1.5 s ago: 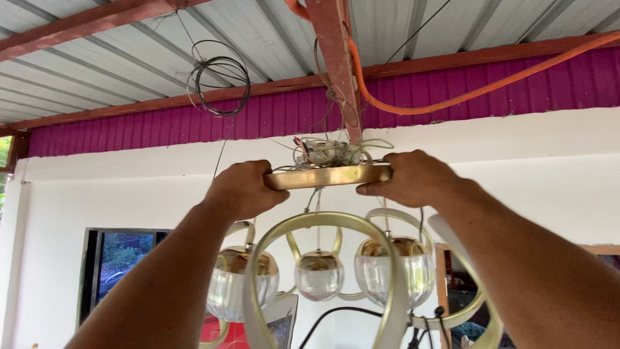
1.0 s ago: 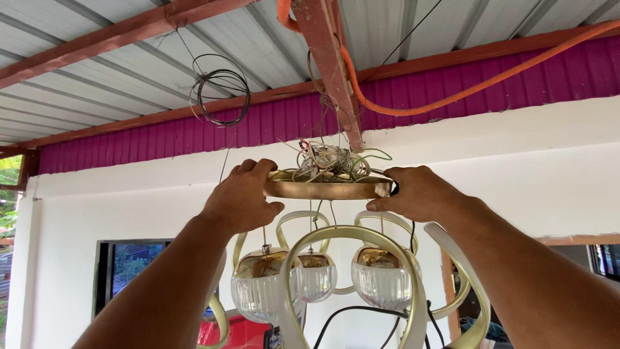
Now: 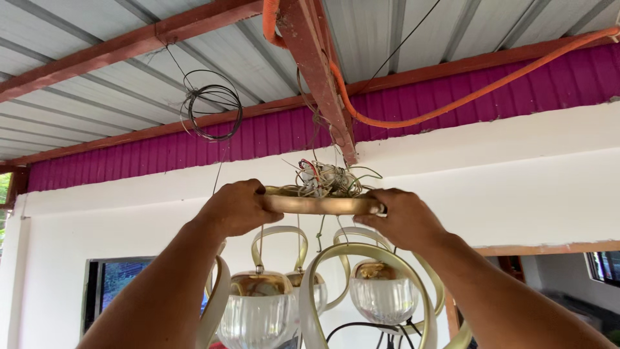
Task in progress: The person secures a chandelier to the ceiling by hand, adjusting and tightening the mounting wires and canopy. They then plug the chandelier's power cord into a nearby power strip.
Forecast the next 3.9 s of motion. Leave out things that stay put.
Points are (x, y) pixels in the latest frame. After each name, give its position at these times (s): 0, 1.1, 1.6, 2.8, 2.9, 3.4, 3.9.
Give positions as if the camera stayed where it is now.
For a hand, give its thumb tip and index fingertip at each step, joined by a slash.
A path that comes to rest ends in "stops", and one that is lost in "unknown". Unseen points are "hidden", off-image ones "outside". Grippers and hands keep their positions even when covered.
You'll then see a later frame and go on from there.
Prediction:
gold chandelier with glass globes: (322, 281) (340, 279) (342, 278) (344, 283) (343, 281) (354, 276) (363, 277)
left hand: (278, 221)/(261, 200) (299, 225)/(277, 208) (291, 217)/(268, 175) (271, 215)/(281, 192) (280, 220)/(278, 202) (330, 235)/(313, 224) (315, 224)/(310, 197)
right hand: (357, 221)/(365, 200) (378, 204)/(379, 173) (384, 213)/(386, 186) (377, 227)/(389, 192) (381, 221)/(391, 191) (366, 206)/(395, 166) (383, 190)/(400, 190)

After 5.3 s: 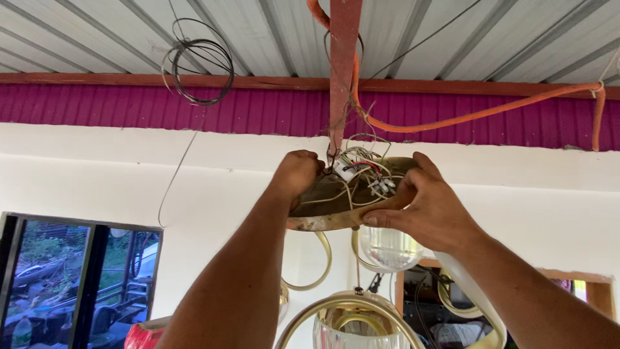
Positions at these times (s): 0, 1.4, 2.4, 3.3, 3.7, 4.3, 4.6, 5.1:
gold chandelier with glass globes: (358, 267) (350, 274) (335, 284) (329, 288) (340, 281) (338, 281) (341, 285) (330, 288)
left hand: (317, 166)/(325, 168) (324, 183)/(313, 162) (342, 208)/(313, 172) (296, 219)/(273, 194) (307, 220)/(288, 198) (317, 229)/(290, 211) (311, 217)/(288, 193) (306, 203)/(280, 185)
right hand: (369, 223)/(402, 205) (356, 224)/(396, 209) (365, 224)/(395, 196) (363, 220)/(397, 209) (360, 204)/(395, 188) (366, 204)/(413, 157) (371, 200)/(403, 180) (377, 200)/(411, 193)

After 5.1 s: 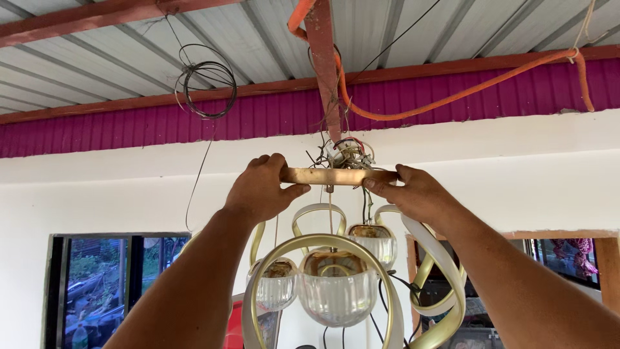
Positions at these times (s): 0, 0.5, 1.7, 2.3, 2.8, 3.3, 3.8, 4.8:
gold chandelier with glass globes: (335, 260) (325, 256) (338, 261) (354, 257) (351, 254) (337, 268) (331, 266) (345, 252)
left hand: (307, 190)/(284, 178) (294, 190)/(284, 151) (307, 197)/(273, 184) (326, 206)/(293, 197) (329, 206)/(298, 192) (313, 204)/(276, 189) (300, 196)/(283, 170) (334, 208)/(315, 198)
right hand: (368, 182)/(401, 172) (377, 191)/(409, 173) (355, 191)/(398, 176) (364, 178)/(399, 148) (367, 176)/(400, 142) (383, 186)/(407, 175) (394, 224)/(417, 202) (344, 164)/(399, 145)

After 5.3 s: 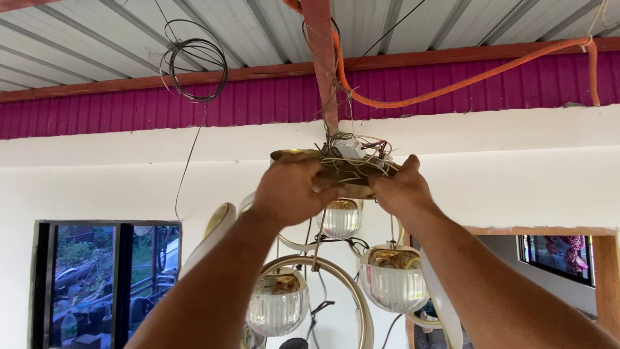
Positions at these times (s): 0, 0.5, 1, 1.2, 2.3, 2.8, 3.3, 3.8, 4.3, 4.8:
gold chandelier with glass globes: (334, 257) (347, 263) (353, 255) (352, 251) (359, 252) (364, 253) (360, 254) (371, 248) (371, 248) (366, 238)
left hand: (340, 196)/(318, 181) (326, 210)/(301, 189) (321, 185)/(302, 181) (300, 163)/(298, 160) (346, 163)/(350, 143) (325, 137)/(330, 132) (311, 133)/(313, 128) (322, 149)/(320, 132) (317, 166)/(322, 164) (312, 154)/(313, 154)
right hand: (374, 183)/(411, 170) (390, 178)/(422, 154) (382, 162)/(408, 159) (385, 169)/(405, 159) (387, 199)/(391, 183) (398, 203)/(428, 156) (393, 184)/(414, 138) (394, 179)/(402, 146) (394, 171)/(405, 129) (397, 165)/(405, 138)

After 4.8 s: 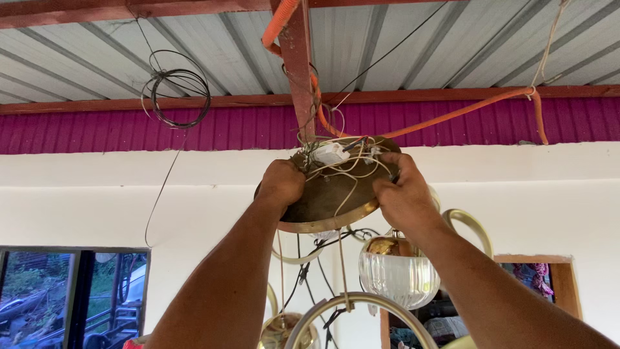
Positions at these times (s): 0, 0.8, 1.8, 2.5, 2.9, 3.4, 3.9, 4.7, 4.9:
gold chandelier with glass globes: (347, 260) (369, 249) (371, 264) (376, 261) (365, 266) (337, 269) (326, 273) (321, 281) (316, 284)
left hand: (296, 174)/(297, 175) (307, 170)/(320, 160) (329, 184)/(337, 177) (348, 191)/(355, 183) (323, 187)/(335, 177) (294, 179)/(295, 181) (283, 160)/(279, 192) (277, 158)/(269, 174) (268, 164)/(259, 171)
right hand: (379, 189)/(386, 164) (385, 147)/(388, 133) (393, 182)/(393, 176) (382, 194)/(388, 188) (375, 195)/(379, 192) (380, 191)/(377, 187) (380, 181)/(401, 184) (408, 193)/(432, 179) (419, 201)/(442, 191)

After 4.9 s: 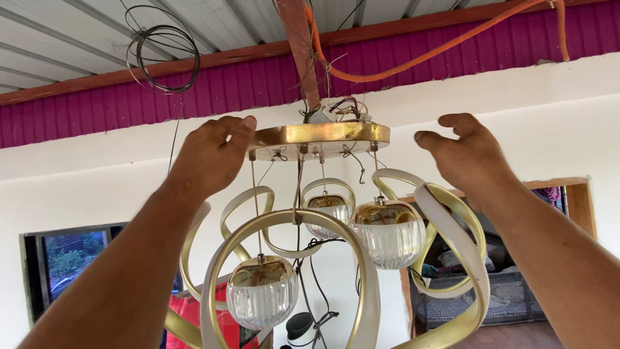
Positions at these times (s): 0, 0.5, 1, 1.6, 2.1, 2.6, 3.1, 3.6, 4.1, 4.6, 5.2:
gold chandelier with glass globes: (320, 235) (322, 239) (323, 233) (316, 247) (306, 248) (306, 247) (316, 248) (313, 235) (292, 247) (267, 243) (264, 225)
black power cord with white switch: (325, 286) (325, 286) (325, 286) (325, 286) outside outside outside (441, 345) outside (410, 296) (399, 225)
left hand: (252, 119)/(246, 129) (252, 150)/(246, 164) (293, 146)/(272, 151) (419, 169)/(383, 150) (417, 242)/(382, 195) (399, 278)/(379, 199) (345, 310)/(325, 221) (314, 309)/(277, 224) (251, 314)/(218, 259) (159, 329)/(120, 270) (138, 314)/(101, 262)
right hand: (419, 139)/(444, 125) (434, 180)/(459, 172) (467, 214)/(465, 224) (389, 278)/(384, 275) (386, 292)/(371, 287) (387, 297)/(377, 293) (391, 277)/(389, 279) (377, 287)/(408, 245) (371, 295)/(388, 262) (364, 202)/(366, 203) (360, 147)/(364, 146)

